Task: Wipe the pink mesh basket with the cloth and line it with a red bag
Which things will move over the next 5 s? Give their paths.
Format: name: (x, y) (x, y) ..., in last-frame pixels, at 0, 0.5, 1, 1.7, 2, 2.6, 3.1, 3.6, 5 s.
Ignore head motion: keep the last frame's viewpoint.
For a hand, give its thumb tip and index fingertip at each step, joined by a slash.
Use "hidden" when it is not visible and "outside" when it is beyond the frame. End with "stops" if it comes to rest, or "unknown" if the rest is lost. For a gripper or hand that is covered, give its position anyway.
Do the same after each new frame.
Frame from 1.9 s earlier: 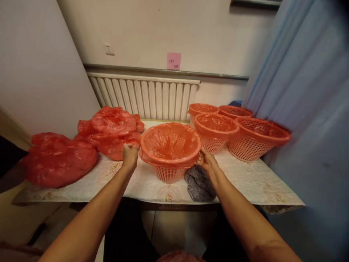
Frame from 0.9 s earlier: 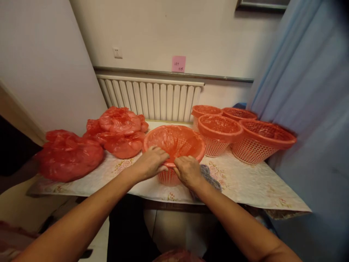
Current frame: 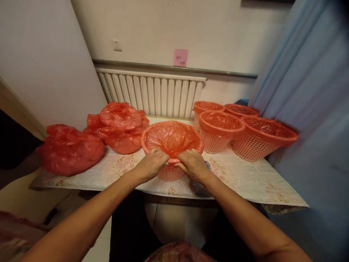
left hand: (168, 162)/(166, 165) (172, 163)/(172, 163) (161, 159)/(166, 155) (168, 160)/(166, 163) (159, 159)/(161, 161) (165, 160)/(164, 164) (172, 168)/(175, 160) (161, 160)/(158, 166) (172, 166)/(171, 168)
right hand: (175, 163)/(181, 162) (174, 162)/(180, 162) (189, 158)/(187, 148) (180, 163)/(181, 156) (184, 161)/(185, 160) (185, 156)/(184, 148) (182, 160)/(187, 161) (183, 165)/(187, 160) (179, 168)/(183, 165)

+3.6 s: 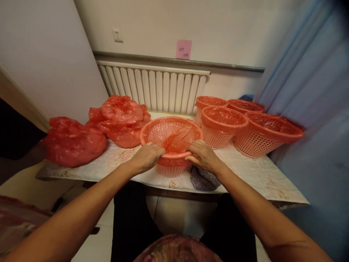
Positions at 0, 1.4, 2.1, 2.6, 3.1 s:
left hand: (161, 153)/(158, 159) (172, 160)/(171, 162) (162, 153)/(162, 157) (164, 155)/(161, 157) (167, 154)/(164, 157)

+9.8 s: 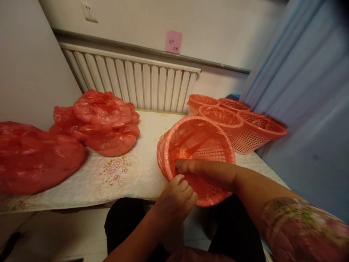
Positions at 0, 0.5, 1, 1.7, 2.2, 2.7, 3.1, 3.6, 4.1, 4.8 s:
pink mesh basket with red bag liner: (195, 160) (193, 159) (191, 154) (182, 155) (184, 155) (184, 155) stops
left hand: (194, 196)/(189, 202) (193, 196)/(189, 202) (184, 182)/(181, 189) (162, 161)/(161, 169) (197, 172)/(195, 167) (164, 163)/(164, 167) (191, 171)/(187, 169) (170, 164)/(172, 163) stops

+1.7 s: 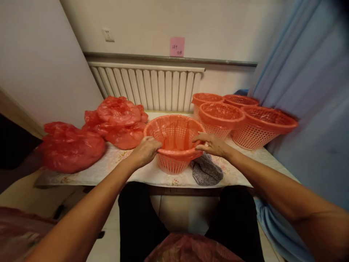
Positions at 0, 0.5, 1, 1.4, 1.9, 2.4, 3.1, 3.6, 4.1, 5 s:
left hand: (158, 148)/(157, 154) (185, 156)/(185, 153) (159, 149)/(160, 153) (180, 155)/(179, 155) (164, 150)/(166, 150) (165, 150)/(167, 152) (165, 149)/(165, 152) (175, 151)/(174, 153) stops
right hand: (195, 146)/(192, 144) (190, 153)/(194, 153) (191, 151)/(195, 150) (184, 152)/(188, 152) (192, 151)/(196, 150) (191, 152)/(195, 151) (192, 151)/(196, 151) (179, 152)/(184, 152) (179, 154)/(184, 154) (179, 151)/(184, 152)

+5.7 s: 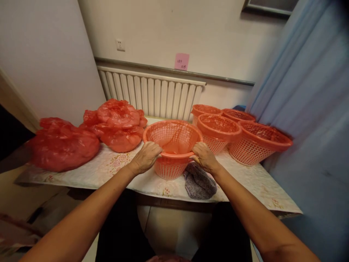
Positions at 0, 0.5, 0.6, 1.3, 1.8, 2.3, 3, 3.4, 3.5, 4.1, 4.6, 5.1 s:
pink mesh basket with red bag liner: (173, 148) (173, 149) (173, 149) (168, 148) (225, 136) (281, 167) (265, 171) (263, 169) stops
left hand: (162, 154)/(160, 156) (166, 158)/(164, 160) (166, 157)/(164, 160) (149, 182)/(149, 178) (149, 182)/(149, 177) (149, 182)/(148, 177) (149, 182)/(148, 176) (149, 182)/(148, 176) (149, 182)/(148, 177) stops
right hand: (190, 158)/(193, 156) (177, 160)/(181, 160) (182, 159)/(185, 159) (186, 152)/(187, 159) (261, 159)/(259, 166) (313, 186)/(316, 194) (286, 184)/(286, 188) (280, 181)/(281, 184) (279, 181)/(280, 184) (275, 182)/(279, 184) unknown

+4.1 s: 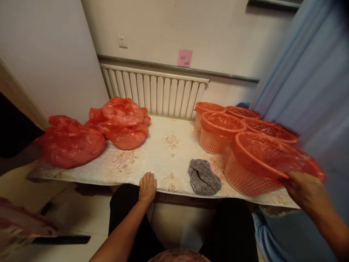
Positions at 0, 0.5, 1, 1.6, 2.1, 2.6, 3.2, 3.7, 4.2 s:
left hand: (155, 179)/(154, 174) (154, 181)/(154, 175) (154, 180)/(154, 175) (154, 179)/(154, 173) (154, 178)/(154, 173) (154, 180)/(154, 174) (173, 162)/(165, 142) (164, 162)/(161, 142) (167, 162)/(164, 143)

